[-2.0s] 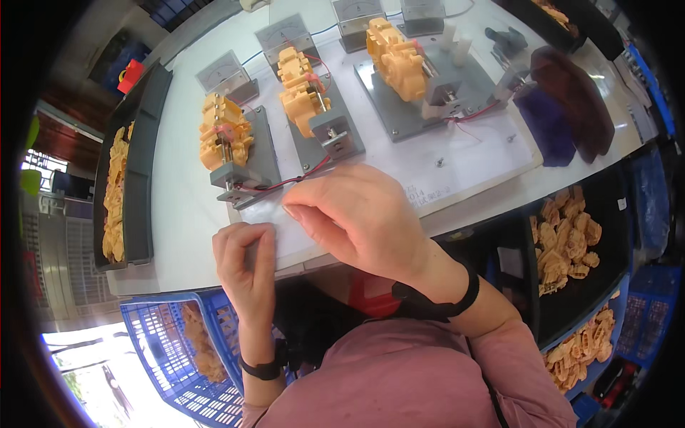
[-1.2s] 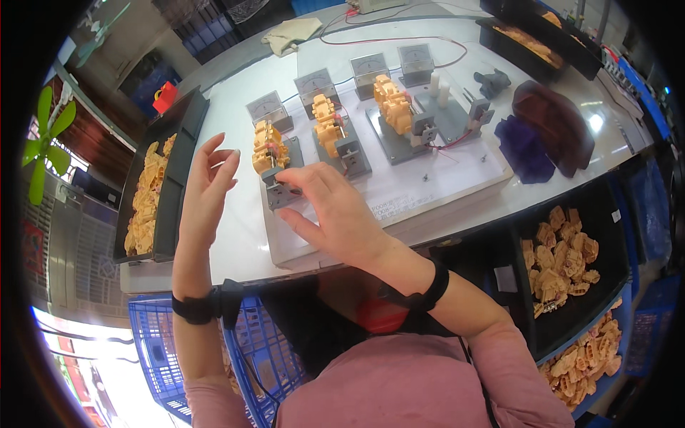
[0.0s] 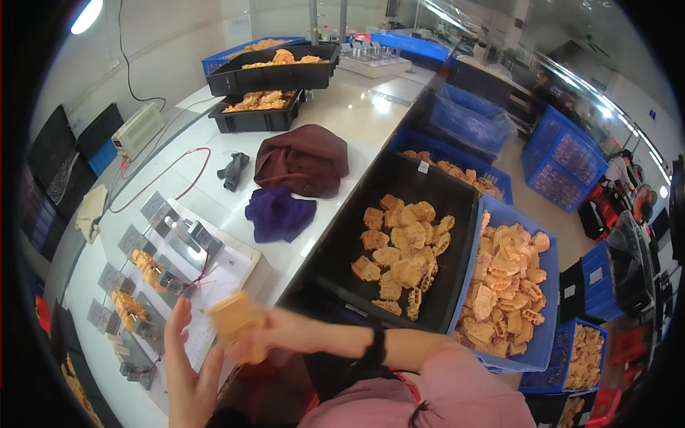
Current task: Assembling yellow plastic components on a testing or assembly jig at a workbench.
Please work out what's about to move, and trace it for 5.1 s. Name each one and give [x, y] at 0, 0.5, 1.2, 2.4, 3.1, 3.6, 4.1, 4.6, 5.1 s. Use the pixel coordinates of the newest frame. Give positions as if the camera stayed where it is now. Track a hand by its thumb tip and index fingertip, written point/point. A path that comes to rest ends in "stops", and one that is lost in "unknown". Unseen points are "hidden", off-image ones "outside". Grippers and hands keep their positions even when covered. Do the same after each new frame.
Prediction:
yellow plastic gearbox: [239, 324] [454, 146] hidden hidden hidden hidden hidden hidden hidden
left hand: [213, 352]/[181, 302] [159, 382]/[128, 352] [168, 412]/[155, 403] [171, 401]/[161, 393] stops
right hand: [243, 340]/[224, 318] [452, 143]/[465, 145] [208, 353]/[199, 347] [193, 347]/[193, 343] [195, 348]/[193, 344] [199, 344]/[194, 339] stops

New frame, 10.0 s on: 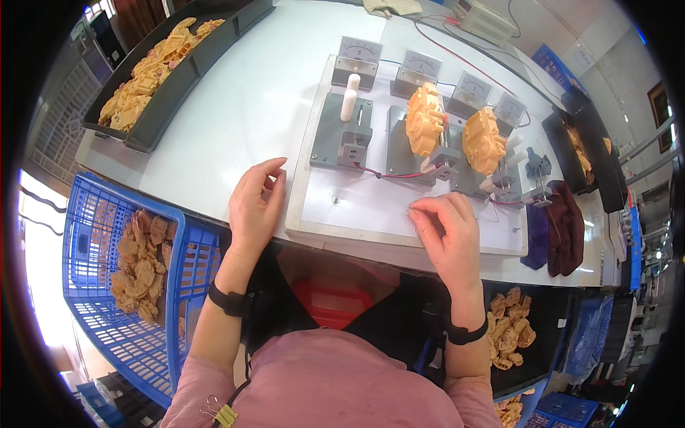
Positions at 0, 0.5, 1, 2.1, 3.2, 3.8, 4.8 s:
yellow plastic gearbox: [425, 120] [425, 120] [425, 120] [424, 103] [580, 321] hidden hidden
left hand: [280, 179]/[281, 161] [280, 179]/[281, 162] [264, 175]/[268, 156] [400, 140]/[423, 129] [463, 288]/[508, 254] [249, 156]/[252, 137] [259, 178]/[257, 163]
right hand: [414, 213]/[420, 209] [411, 215]/[419, 212] [406, 215]/[417, 216] [408, 192]/[424, 167] [578, 319]/[580, 326] [520, 268]/[522, 260] [468, 221]/[471, 218]

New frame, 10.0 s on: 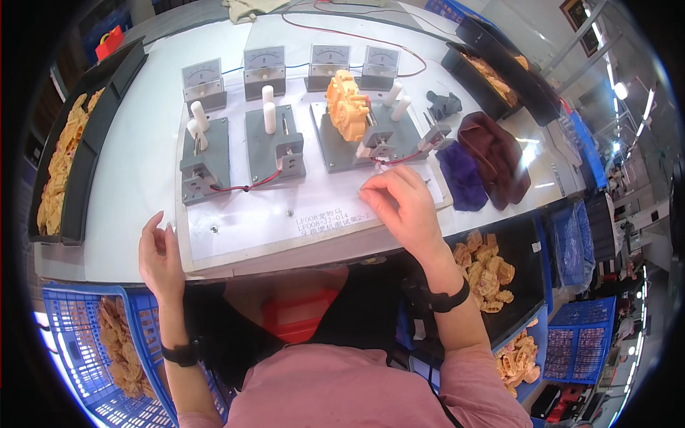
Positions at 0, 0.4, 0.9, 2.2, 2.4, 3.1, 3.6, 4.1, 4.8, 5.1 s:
yellow plastic gearbox: [348, 106] [348, 106] [348, 106] [348, 106] [348, 106] [348, 106] [348, 106] [351, 111] [435, 230] [536, 252]
left hand: [167, 230]/[159, 215] [169, 230]/[161, 214] [169, 229]/[161, 214] [164, 217]/[159, 203] [164, 223]/[159, 209] [161, 243]/[157, 229] [165, 233]/[160, 219] [331, 127]/[367, 98] [438, 259]/[475, 208] [340, 259]/[386, 201]
right hand: [366, 195]/[372, 192] [368, 193]/[374, 189] [370, 194]/[372, 187] [366, 184]/[369, 179] [364, 192]/[367, 186] [362, 209]/[371, 200] [379, 187]/[400, 164] [364, 170]/[376, 149] [427, 253]/[442, 213] [528, 251]/[530, 250]

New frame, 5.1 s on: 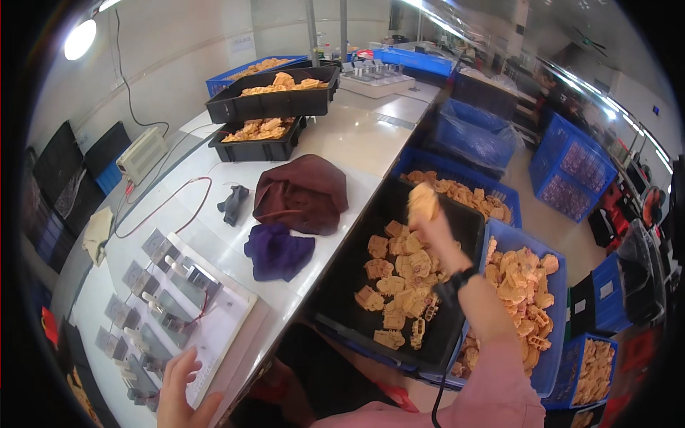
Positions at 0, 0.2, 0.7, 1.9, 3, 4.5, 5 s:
yellow plastic gearbox: [423, 203] [466, 170] hidden hidden hidden hidden hidden
yellow plastic gearbox: hidden hidden hidden outside hidden [106, 369] [126, 376]
left hand: [214, 399]/[194, 357] outside/[167, 397] unknown
right hand: [413, 213]/[418, 206] [461, 171]/[466, 172] [333, 203]/[327, 201] [252, 356]/[258, 356] [212, 405]/[207, 403] [170, 422]/[151, 404] [168, 424]/[151, 406]

